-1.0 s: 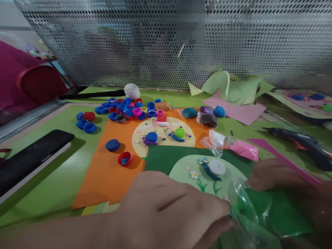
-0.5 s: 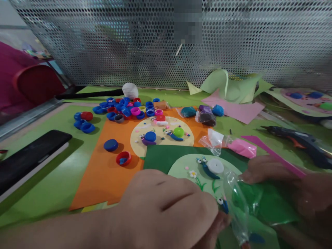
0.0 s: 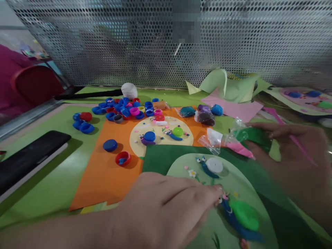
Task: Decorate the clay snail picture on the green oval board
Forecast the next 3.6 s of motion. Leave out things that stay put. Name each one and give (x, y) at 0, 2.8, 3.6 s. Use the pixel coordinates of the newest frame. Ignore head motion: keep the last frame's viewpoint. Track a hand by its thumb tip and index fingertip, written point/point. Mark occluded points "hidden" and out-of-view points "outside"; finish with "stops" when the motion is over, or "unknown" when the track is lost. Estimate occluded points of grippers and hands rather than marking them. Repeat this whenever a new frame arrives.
bag of green clay: (253, 137) (239, 125) (239, 125)
pink sculpting tool: (292, 137) (274, 191) (259, 189)
left hand: (207, 199)/(221, 191) (218, 219)/(222, 221) (248, 240)/(262, 219)
right hand: (249, 141)/(269, 139) (248, 227)/(254, 217) (238, 223)/(239, 190)

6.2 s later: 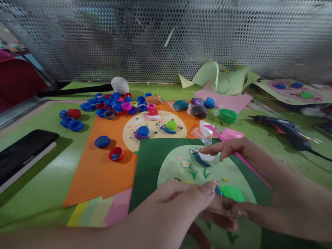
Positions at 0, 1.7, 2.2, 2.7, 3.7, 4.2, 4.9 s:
pink sculpting tool: (240, 156) hidden hidden (264, 180) (234, 166) (210, 145) (215, 151)
left hand: (220, 181)/(241, 215) (213, 216)/(227, 201) (228, 220)/(220, 182) (233, 215)/(223, 188) (155, 168)/(165, 153) (157, 165)/(168, 156) (190, 186)/(191, 145)

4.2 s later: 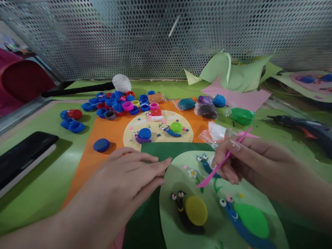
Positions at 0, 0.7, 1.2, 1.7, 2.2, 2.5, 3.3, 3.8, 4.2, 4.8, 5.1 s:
pink sculpting tool: (226, 158) (233, 166) (235, 170) (239, 163) (247, 165) (251, 171) hidden hidden hidden (288, 222) (277, 222)
left hand: (159, 176)/(172, 166) (200, 213)/(202, 160) (192, 191)/(204, 155) (180, 191)/(198, 148) (180, 195)/(190, 146) (187, 197)/(184, 143) (211, 220)/(181, 157) (215, 241)/(179, 158) (216, 243)/(182, 157) (213, 241)/(184, 162) (214, 246)/(183, 170)
right hand: (225, 143)/(219, 167) (231, 147)/(224, 175) (237, 152)/(223, 174) (243, 146)/(231, 166) (250, 148)/(235, 171) (255, 152)/(236, 176) unknown

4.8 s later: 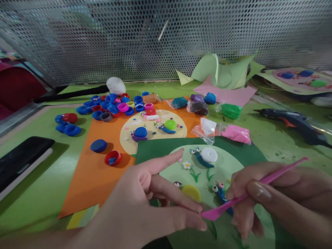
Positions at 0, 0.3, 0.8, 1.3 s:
pink sculpting tool: (255, 187) (248, 189) (247, 190) (243, 187)
left hand: (202, 217)/(178, 155) (202, 219)/(178, 162) (206, 218)/(181, 165) (208, 217)/(184, 169)
right hand: (244, 188)/(236, 206) (242, 181)/(236, 201) (243, 184)/(238, 203) (238, 176)/(235, 199)

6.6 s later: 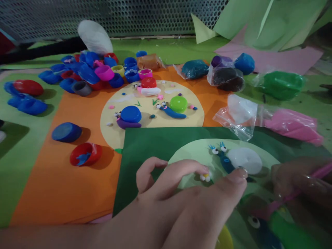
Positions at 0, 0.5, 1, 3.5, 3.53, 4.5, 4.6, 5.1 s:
pink sculpting tool: hidden hidden hidden outside outside (326, 198) (324, 196) outside

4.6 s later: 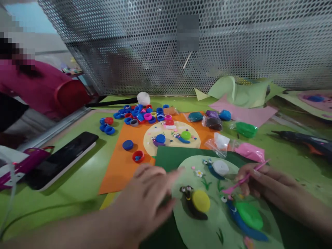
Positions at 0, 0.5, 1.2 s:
pink sculpting tool: (246, 178) (249, 176) (240, 164)
left hand: (175, 199)/(183, 179) (168, 177)/(177, 154) (163, 158)/(161, 141)
right hand: (245, 168)/(235, 181) (249, 168)/(243, 182) (243, 157)/(235, 167)

